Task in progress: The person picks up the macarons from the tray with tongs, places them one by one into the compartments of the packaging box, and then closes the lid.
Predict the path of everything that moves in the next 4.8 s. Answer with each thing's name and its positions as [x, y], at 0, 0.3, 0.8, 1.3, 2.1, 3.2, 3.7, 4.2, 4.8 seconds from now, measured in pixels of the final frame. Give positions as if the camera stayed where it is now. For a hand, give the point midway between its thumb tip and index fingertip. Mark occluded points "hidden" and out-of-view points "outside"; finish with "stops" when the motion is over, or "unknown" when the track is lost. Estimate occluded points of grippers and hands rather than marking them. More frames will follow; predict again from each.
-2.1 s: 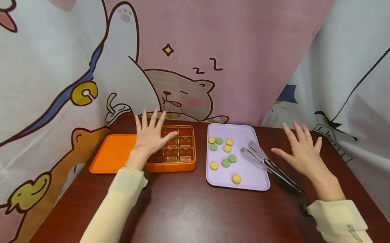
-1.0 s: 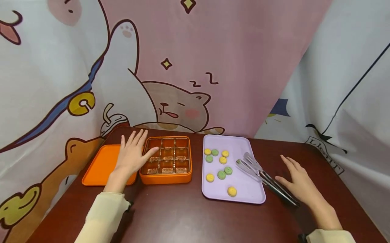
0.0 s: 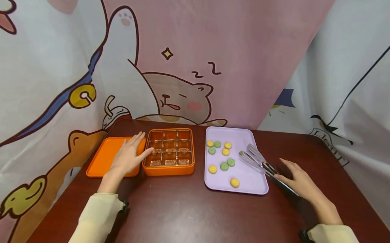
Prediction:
metal tongs with black handle: [268, 169] [268, 169] [268, 169] [268, 169] [266, 167] [264, 183] [264, 186] [265, 187] [263, 183]
yellow macaron: [235, 183] [235, 183] [235, 183] [235, 183] [235, 183] [235, 183] [235, 183] [235, 183] [238, 174]
left hand: [152, 141] [153, 144] [153, 149] [154, 154] stops
right hand: [282, 168] [280, 170] [276, 169] [274, 170] [272, 170] [271, 186] [271, 188] [271, 188] [269, 185]

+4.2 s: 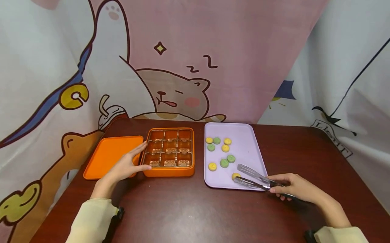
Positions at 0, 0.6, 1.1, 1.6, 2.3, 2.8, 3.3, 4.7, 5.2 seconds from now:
metal tongs with black handle: [266, 184] [264, 180] [264, 176] [263, 173] [256, 170] [248, 166] [240, 163] [221, 162] [214, 163]
right hand: [273, 185] [270, 182] [271, 180] [272, 179] [266, 176] [257, 173] [249, 171] [231, 168] [222, 169]

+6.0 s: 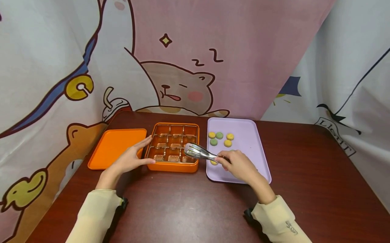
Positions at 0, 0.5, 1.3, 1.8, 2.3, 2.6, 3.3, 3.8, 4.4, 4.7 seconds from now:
metal tongs with black handle: [212, 157] [211, 156] [212, 154] [217, 152] [225, 149] [233, 149] [254, 151] [263, 154] [263, 157] [263, 159]
right hand: [220, 162] [220, 162] [223, 160] [230, 160] [234, 156] [246, 158] [267, 162] [275, 164] [276, 166] [276, 168]

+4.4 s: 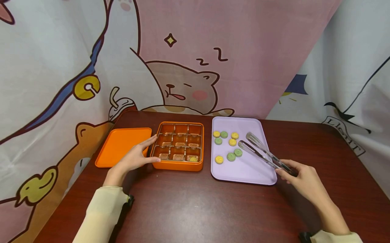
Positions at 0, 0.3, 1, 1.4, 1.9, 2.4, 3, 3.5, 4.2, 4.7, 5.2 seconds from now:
metal tongs with black handle: [268, 157] [268, 159] [267, 161] [266, 163] [266, 166] [265, 166] [264, 166] [265, 165] [260, 160] [260, 159] [256, 158]
green macaron: [238, 153] [238, 153] [238, 153] [238, 153] [238, 153] [238, 153] [238, 153] [236, 149] [235, 148] [234, 148] [230, 146]
right hand: [282, 166] [281, 167] [281, 170] [280, 172] [279, 174] [278, 175] [278, 174] [278, 173] [275, 168] [274, 167] [270, 166]

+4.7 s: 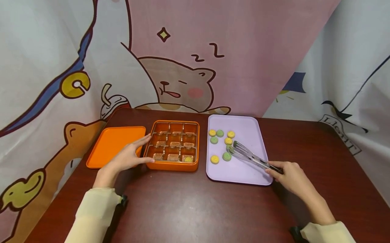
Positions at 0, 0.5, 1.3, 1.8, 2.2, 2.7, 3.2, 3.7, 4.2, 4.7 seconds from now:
metal tongs with black handle: [257, 159] [253, 158] [253, 155] [249, 152] [245, 151] [240, 148] [234, 147] [227, 146] [220, 147] [220, 148]
green macaron: [230, 148] [226, 146] [226, 144] [222, 140] [218, 137] [213, 134] [207, 133] [200, 133] [195, 135] [187, 144]
right hand: [271, 167] [266, 166] [267, 163] [263, 161] [258, 158] [253, 155] [248, 154] [241, 154] [235, 155] [234, 155]

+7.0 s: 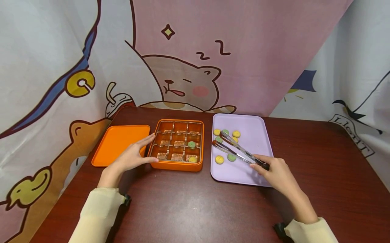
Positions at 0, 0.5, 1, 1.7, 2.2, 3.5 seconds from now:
metal tongs with black handle: [243, 153] [246, 155] [250, 158] [258, 163] [259, 167] [258, 170]
right hand: [256, 160] [260, 162] [264, 165] [271, 171] [273, 175] [272, 178]

